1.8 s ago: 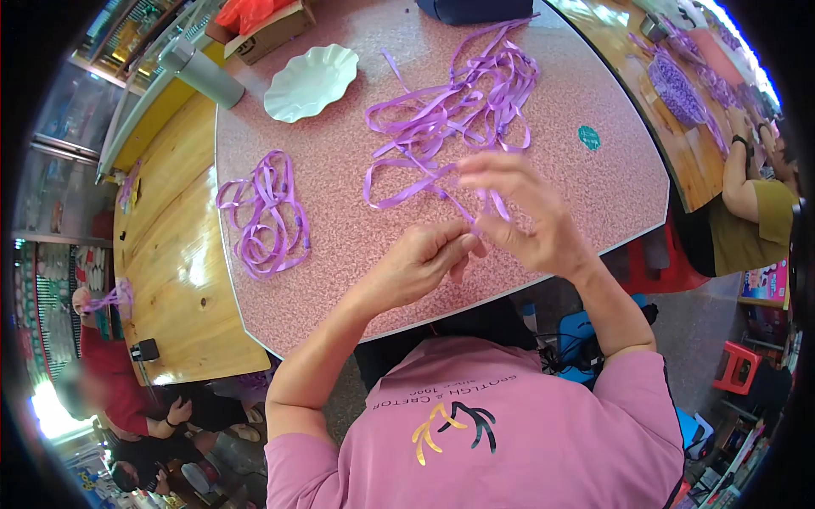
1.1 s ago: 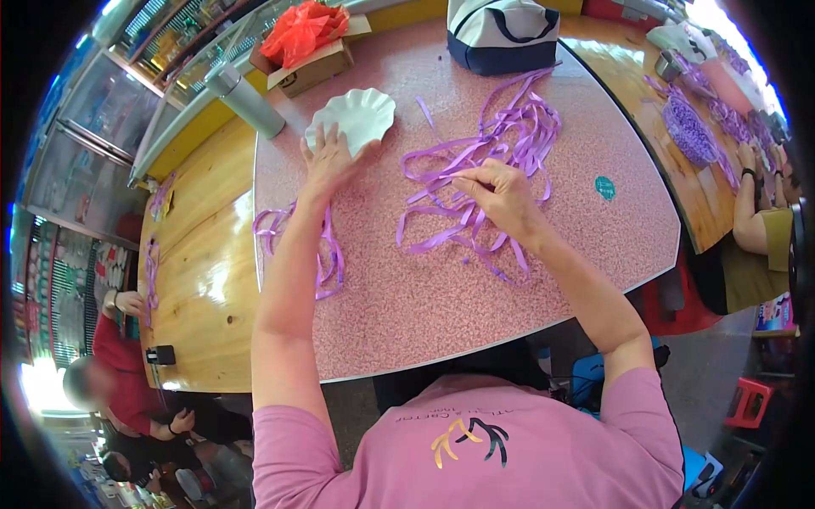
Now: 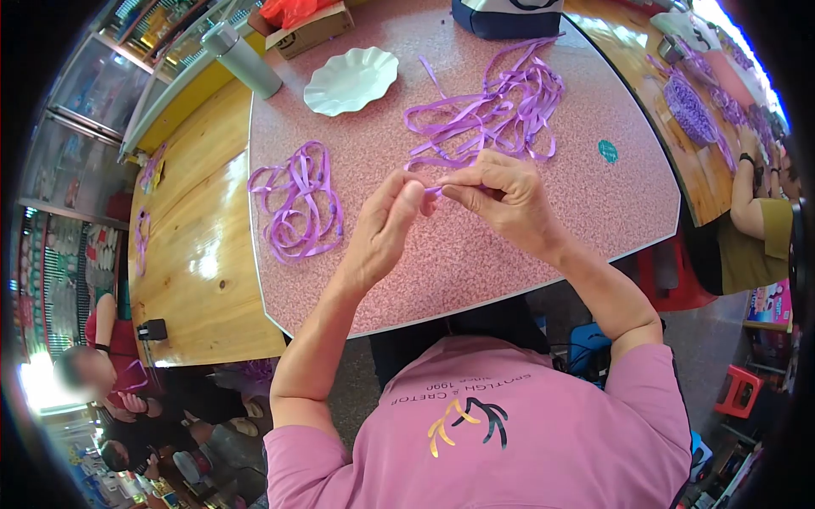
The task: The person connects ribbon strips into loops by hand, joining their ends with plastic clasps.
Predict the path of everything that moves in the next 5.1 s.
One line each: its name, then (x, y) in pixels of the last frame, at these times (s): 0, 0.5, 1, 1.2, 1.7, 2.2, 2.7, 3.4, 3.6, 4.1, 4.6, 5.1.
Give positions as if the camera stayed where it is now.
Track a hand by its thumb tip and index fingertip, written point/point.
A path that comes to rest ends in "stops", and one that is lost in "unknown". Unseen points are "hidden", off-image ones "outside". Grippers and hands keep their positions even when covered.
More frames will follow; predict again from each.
purple ribbon strip: (436, 188) (431, 197) (445, 216) (447, 223) (427, 204) (433, 206) (428, 205) (425, 205) (417, 205) (417, 202) stops
small purple plastic clasp: hidden hidden (418, 241) (425, 246) (416, 226) (419, 222) (423, 218) (421, 227) (411, 224) (409, 227) (411, 213) (413, 215)
left hand: (425, 189)/(432, 194) (418, 218)/(421, 220) (410, 241)/(414, 242) (421, 255)/(416, 251) (413, 238)/(404, 234) (415, 250)/(418, 247) (410, 250)/(411, 245) (413, 240)/(406, 234) (398, 219)/(399, 218) (402, 224)/(407, 211) (401, 220)/(410, 215) (408, 224)/(404, 212)
right hand: (454, 194)/(446, 179) (440, 224)/(433, 213) (436, 243)/(429, 233) (435, 250)/(430, 235) (426, 239)/(428, 237) (424, 226)/(425, 236) (435, 218)/(429, 223) (432, 223)/(422, 222) (430, 224)/(426, 214) (430, 229)/(420, 221) (423, 220)/(419, 213) (423, 220)/(418, 217)

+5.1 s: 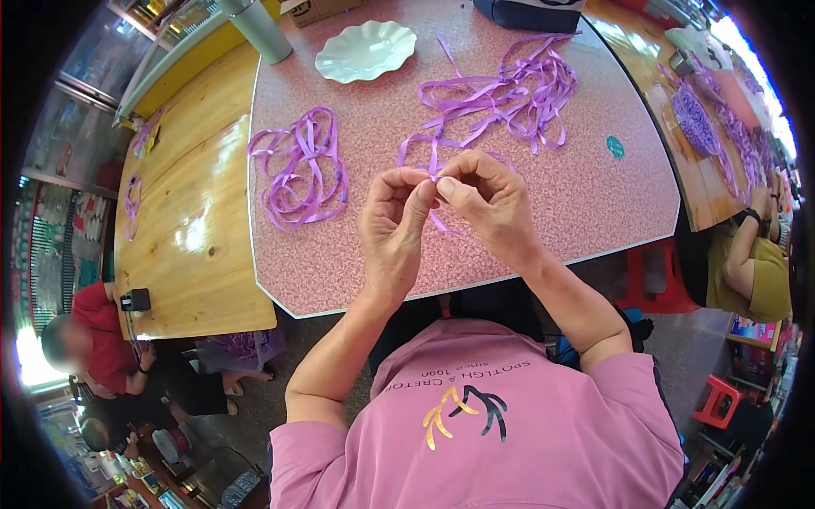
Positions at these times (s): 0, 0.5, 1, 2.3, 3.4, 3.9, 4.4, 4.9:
purple ribbon strip: (434, 165) (434, 162) (433, 168) (449, 182) (490, 177) (521, 141) (443, 161) (461, 187)
left hand: (428, 188)/(424, 177) (430, 181)/(424, 174) (424, 182)/(420, 174) (437, 195)/(432, 178) (480, 197)/(476, 175) (497, 143)/(502, 132) (381, 165)/(382, 163) (464, 145)/(469, 129)
right hand: (445, 185)/(440, 182) (444, 179)/(439, 180) (445, 176)/(436, 174) (465, 184)/(458, 179) (552, 148)/(538, 169) (697, 156)/(687, 152) (663, 159)/(654, 154) (450, 154)/(441, 107)

